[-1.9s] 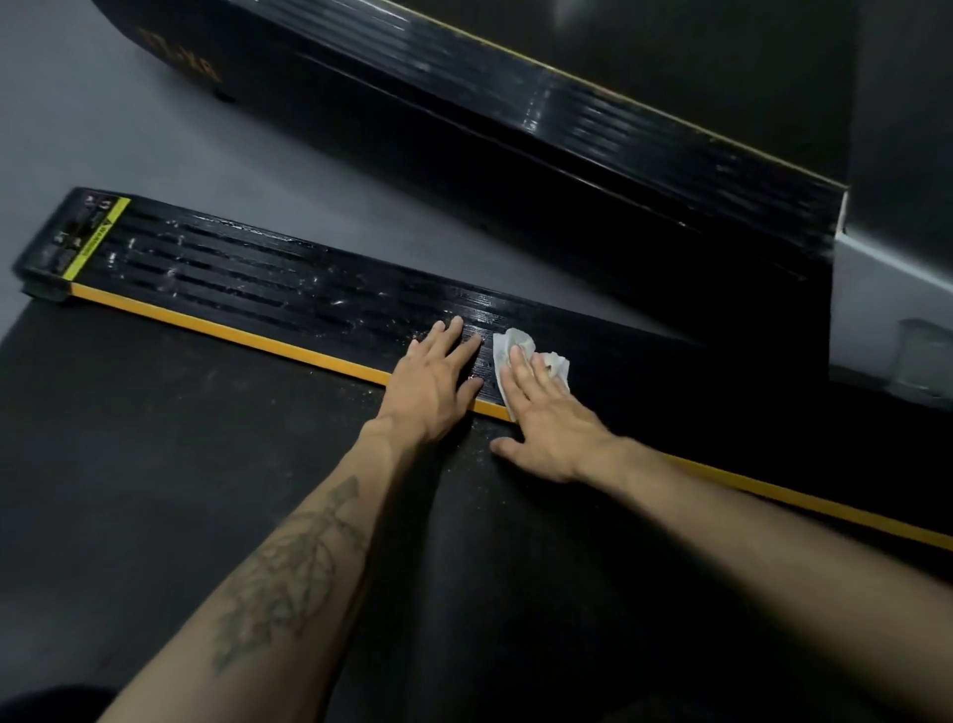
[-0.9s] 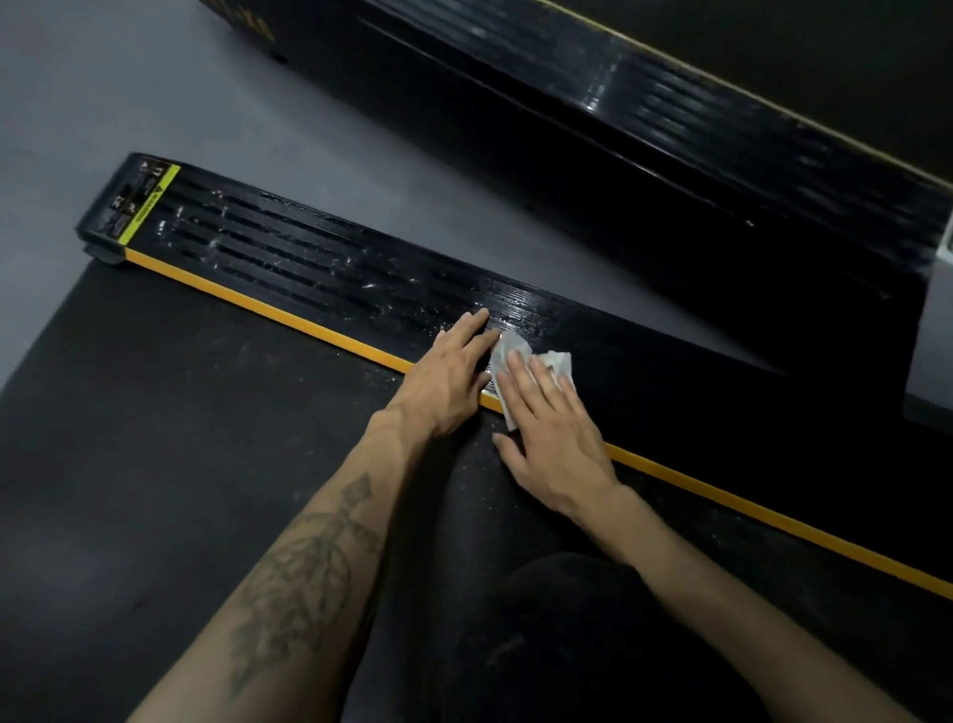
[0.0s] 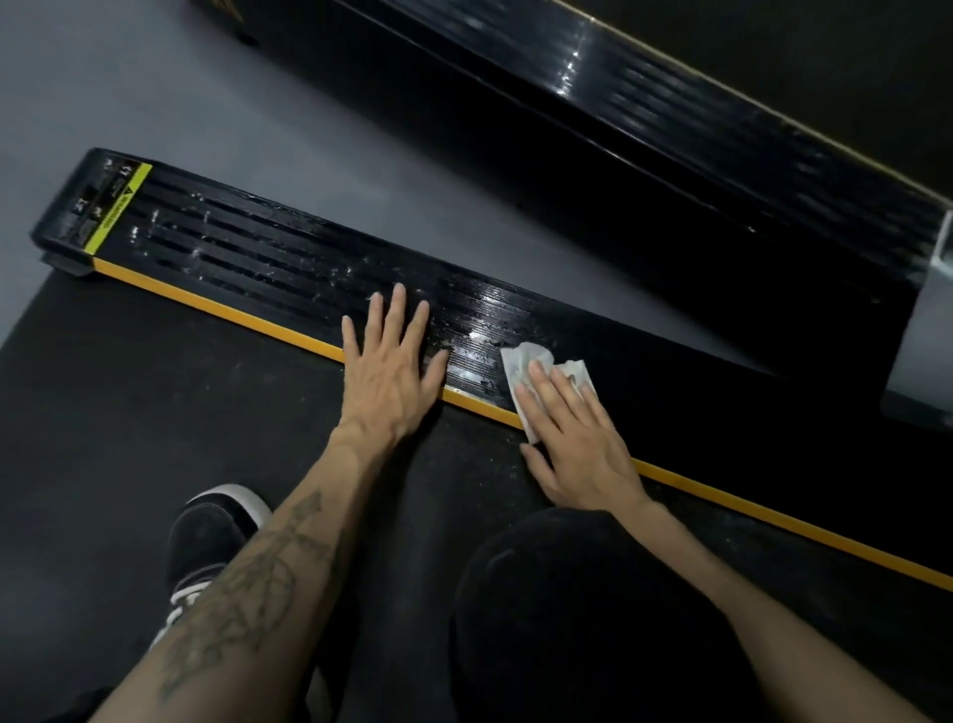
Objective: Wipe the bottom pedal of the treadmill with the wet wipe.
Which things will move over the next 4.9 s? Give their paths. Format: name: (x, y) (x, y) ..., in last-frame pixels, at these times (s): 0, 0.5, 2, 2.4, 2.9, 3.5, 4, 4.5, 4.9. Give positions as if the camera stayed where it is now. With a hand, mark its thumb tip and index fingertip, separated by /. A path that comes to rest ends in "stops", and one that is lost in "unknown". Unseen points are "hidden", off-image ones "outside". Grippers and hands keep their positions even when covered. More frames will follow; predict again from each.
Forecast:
white wet wipe: (545, 386) (540, 374) (548, 344) (553, 348) (558, 331) (553, 314) (546, 313) (536, 303) (527, 330)
right hand: (527, 442)/(526, 378) (511, 430)/(522, 364) (511, 388)/(528, 330) (524, 399)/(536, 338) (520, 380)/(540, 321) (507, 353)/(536, 300) (496, 358)/(526, 300) (491, 345)/(520, 289) (513, 381)/(514, 325)

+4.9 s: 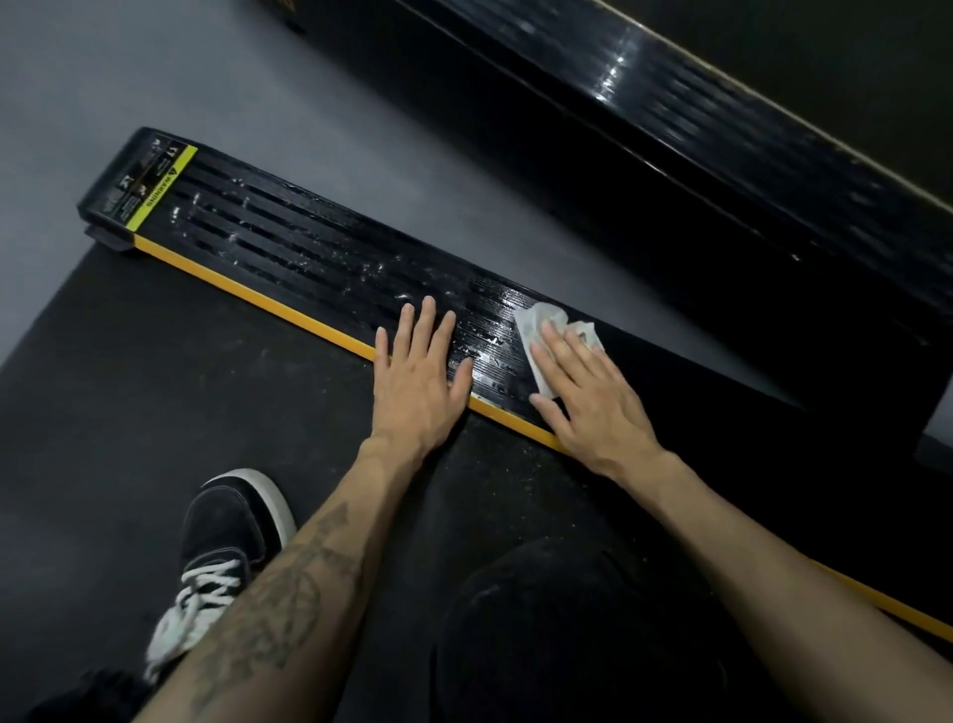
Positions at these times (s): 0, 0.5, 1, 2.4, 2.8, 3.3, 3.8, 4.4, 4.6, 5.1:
white wet wipe: (555, 343) (537, 355) (516, 355) (487, 379) (484, 356) (468, 356) (462, 345) (443, 356) (466, 356) (459, 346)
left hand: (466, 355)/(445, 308) (447, 358)/(432, 319) (424, 359)/(399, 319) (417, 356)/(402, 318) (407, 353)/(401, 318) (406, 350)/(404, 316) (406, 347)/(403, 320) (374, 325)/(355, 279) stops
right hand: (536, 393)/(542, 336) (517, 404)/(519, 348) (500, 406)/(501, 350) (470, 442)/(470, 374) (451, 420)/(464, 350) (438, 415)/(447, 350) (423, 396)/(441, 337) (415, 417)/(421, 353) (437, 412)/(452, 348) (429, 405)/(444, 338)

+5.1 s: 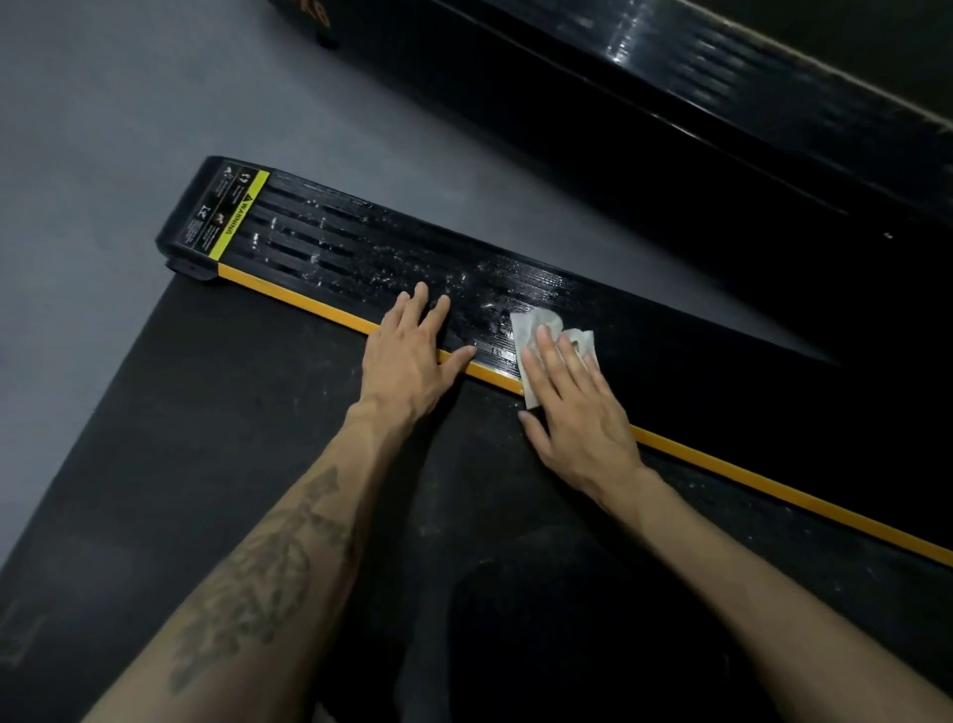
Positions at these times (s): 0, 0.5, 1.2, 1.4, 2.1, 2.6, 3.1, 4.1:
white wet wipe: (551, 352) (540, 354) (546, 366) (535, 348) (505, 361) (504, 356) (500, 349) (486, 326)
left hand: (472, 341)/(439, 288) (463, 345)/(444, 288) (458, 344)/(448, 290) (451, 345)/(447, 296) (442, 340)/(443, 290) (427, 311)/(407, 253) stops
right hand: (524, 413)/(535, 345) (498, 408)/(528, 342) (494, 406)/(530, 351) (457, 381)/(516, 335) (469, 414)/(488, 351) (466, 406)/(481, 341) (456, 398)/(480, 338) (439, 370)/(472, 316)

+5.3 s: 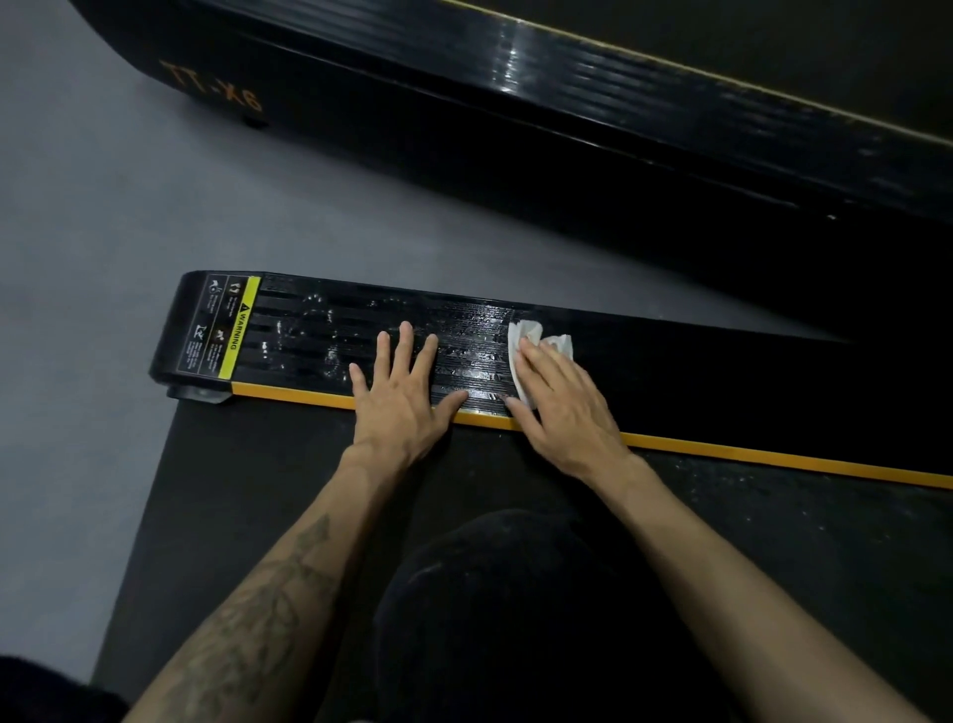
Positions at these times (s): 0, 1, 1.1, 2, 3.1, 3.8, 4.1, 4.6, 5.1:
white wet wipe: (538, 355) (553, 355) (571, 355) (538, 344) (512, 348) (499, 341) (504, 374) (503, 385) (503, 395)
left hand: (464, 386)/(428, 329) (463, 386)/(429, 328) (463, 386)/(429, 328) (462, 388)/(429, 329) (430, 395)/(410, 344) stops
right hand: (510, 397)/(521, 353) (506, 398)/(531, 342) (528, 396)/(558, 339) (501, 397)/(511, 339) (481, 398)/(492, 341) (457, 377)/(481, 324) (476, 432)/(481, 373) (476, 445)/(479, 386) (476, 456)/(482, 393)

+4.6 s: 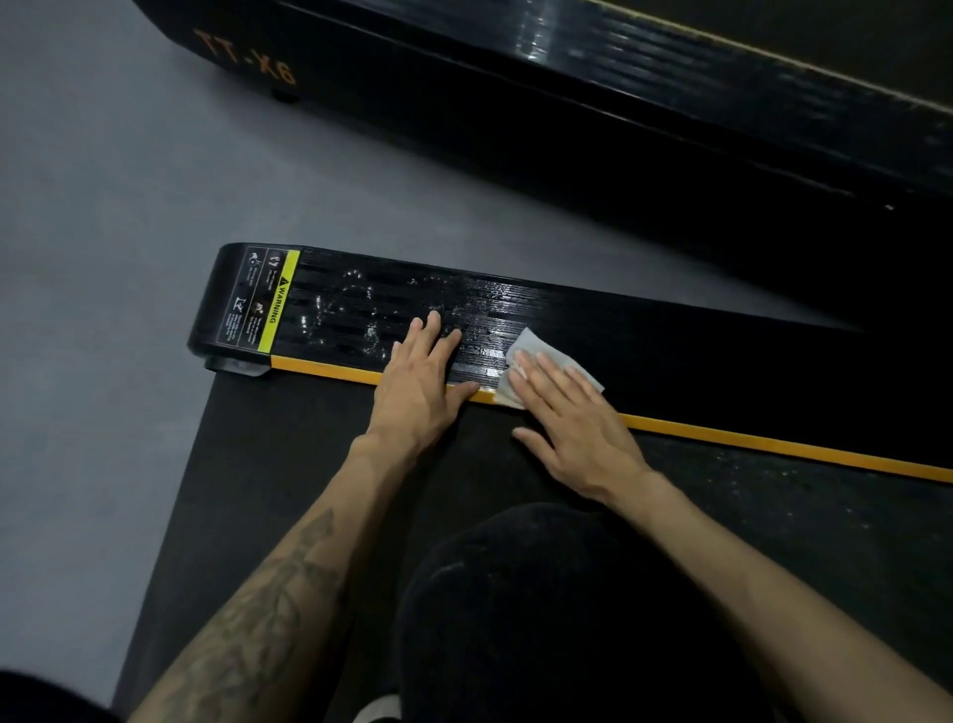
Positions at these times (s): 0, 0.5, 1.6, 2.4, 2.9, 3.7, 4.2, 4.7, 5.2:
white wet wipe: (545, 368) (544, 378) (516, 381) (482, 369) (478, 366) (468, 339) (476, 332) (474, 322) (485, 311)
left hand: (475, 379)/(451, 323) (475, 378)/(451, 322) (411, 375)/(383, 324) (402, 371)/(364, 321) (400, 375)/(365, 332) stops
right hand: (516, 428)/(519, 368) (515, 439)/(523, 376) (494, 444)/(494, 379) (447, 429)/(459, 358) (455, 427)/(457, 361) (427, 386)/(449, 326) (435, 369)/(460, 312) (434, 352)/(461, 300) (446, 343)/(475, 289)

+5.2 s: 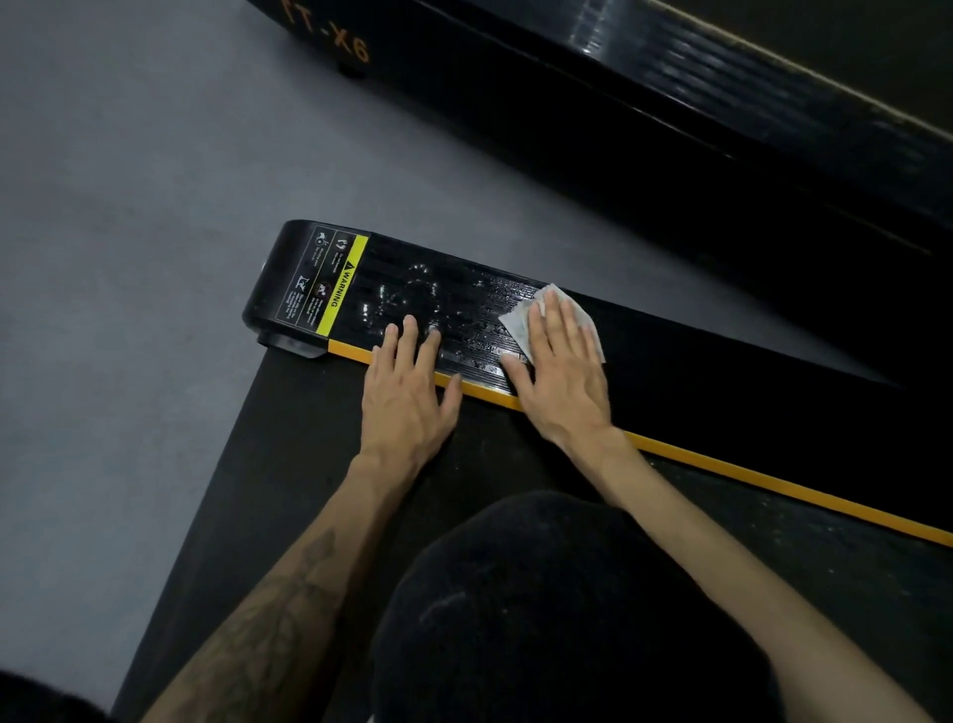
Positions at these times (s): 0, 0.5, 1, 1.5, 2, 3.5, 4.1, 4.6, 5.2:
white wet wipe: (551, 325) (558, 311) (555, 309) (545, 305) (537, 301) (519, 327) (512, 315) (507, 342) (483, 331)
left hand: (456, 375)/(429, 330) (456, 373)/(429, 329) (456, 372)/(429, 328) (455, 372)/(429, 328) (454, 371)/(430, 327) (444, 375)/(428, 329) (443, 376)/(430, 333) (441, 380)/(428, 341) (409, 364)/(398, 327)
right hand: (508, 351)/(542, 300) (514, 334)/(551, 285) (514, 328)/(550, 280) (509, 329)/(537, 279) (508, 333)/(531, 281) (506, 374)/(505, 321) (499, 352)/(504, 301) (494, 395)/(495, 338) (459, 378)/(474, 319)

